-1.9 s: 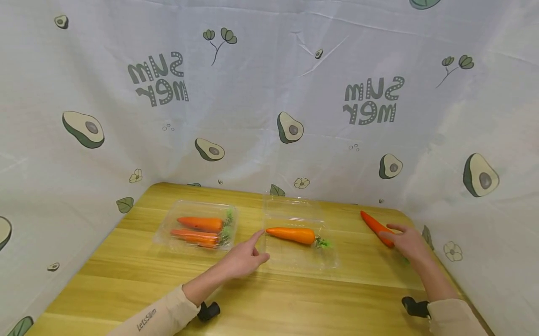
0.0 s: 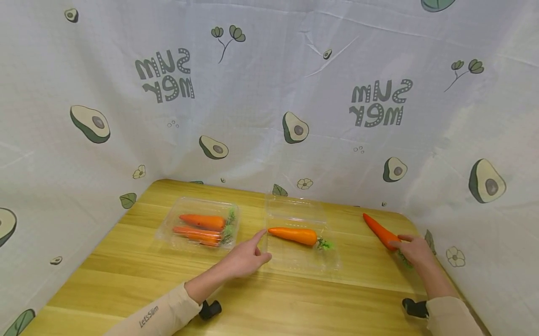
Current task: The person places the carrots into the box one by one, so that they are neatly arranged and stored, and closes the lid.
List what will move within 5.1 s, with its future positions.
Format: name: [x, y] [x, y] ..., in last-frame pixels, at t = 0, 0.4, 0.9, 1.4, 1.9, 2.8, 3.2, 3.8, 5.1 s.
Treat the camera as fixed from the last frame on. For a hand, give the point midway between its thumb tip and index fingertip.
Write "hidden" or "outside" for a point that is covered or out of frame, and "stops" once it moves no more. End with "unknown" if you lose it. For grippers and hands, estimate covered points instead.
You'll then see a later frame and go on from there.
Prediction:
orange carrot with green leaves: [382, 232] [382, 232] [383, 231] [384, 232] [385, 235] [377, 230] [375, 229] [367, 226] [348, 225]
right hand: [408, 240] [407, 240] [408, 242] [407, 243] [409, 246] [403, 242] [402, 240] [395, 235] [376, 234]

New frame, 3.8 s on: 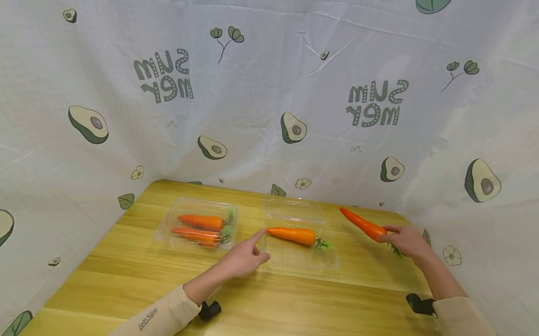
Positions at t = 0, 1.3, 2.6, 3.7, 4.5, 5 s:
orange carrot with green leaves: [365, 225] [346, 224] [315, 233] [299, 244] [298, 247] [297, 249]
right hand: [393, 234] [374, 233] [343, 238] [324, 246] [324, 252] [325, 255]

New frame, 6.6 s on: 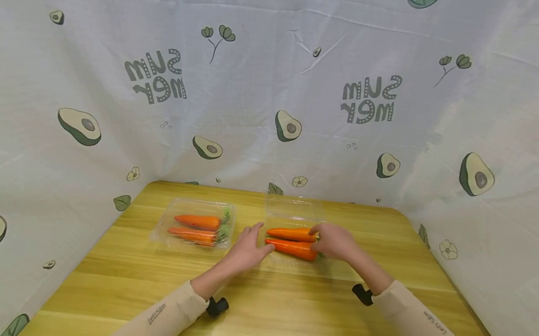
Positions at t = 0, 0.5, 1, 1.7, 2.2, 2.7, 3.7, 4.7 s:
left hand: [278, 235] [277, 218] [275, 211] [276, 211] [277, 212] [278, 211] [278, 208] [277, 203]
right hand: [321, 245] [327, 226] [335, 218] [336, 218] [334, 219] [334, 219] [336, 217] [341, 210]

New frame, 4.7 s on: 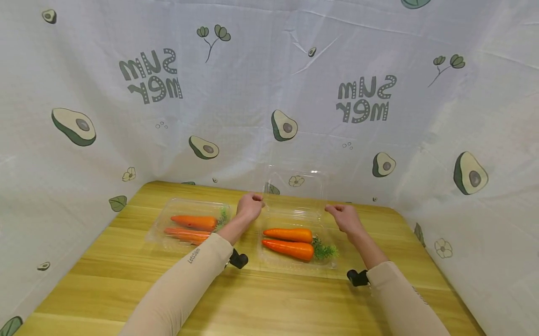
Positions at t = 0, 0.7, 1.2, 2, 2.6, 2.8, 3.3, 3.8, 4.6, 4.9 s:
clear plastic clamshell box: [295, 229] [296, 228] [295, 228] [297, 230] [297, 232] [297, 233] [297, 237] stops
left hand: [274, 203] [273, 197] [272, 195] [273, 196] [272, 202] [272, 204] [270, 210] [274, 221] [275, 236] [272, 239]
right hand: [337, 209] [340, 204] [342, 204] [345, 206] [346, 211] [348, 213] [349, 224] [347, 227] [345, 237] [345, 244]

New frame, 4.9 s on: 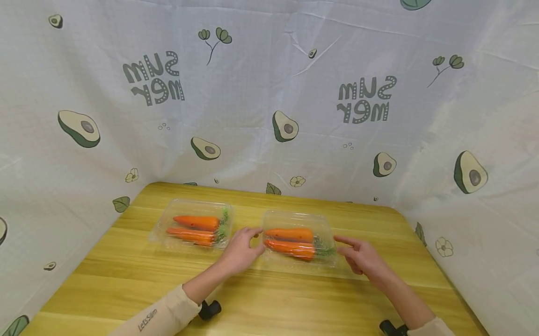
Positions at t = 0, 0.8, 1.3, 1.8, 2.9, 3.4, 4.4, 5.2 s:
left hand: [274, 239] [273, 256] stops
right hand: [346, 243] [349, 264] [342, 263] stops

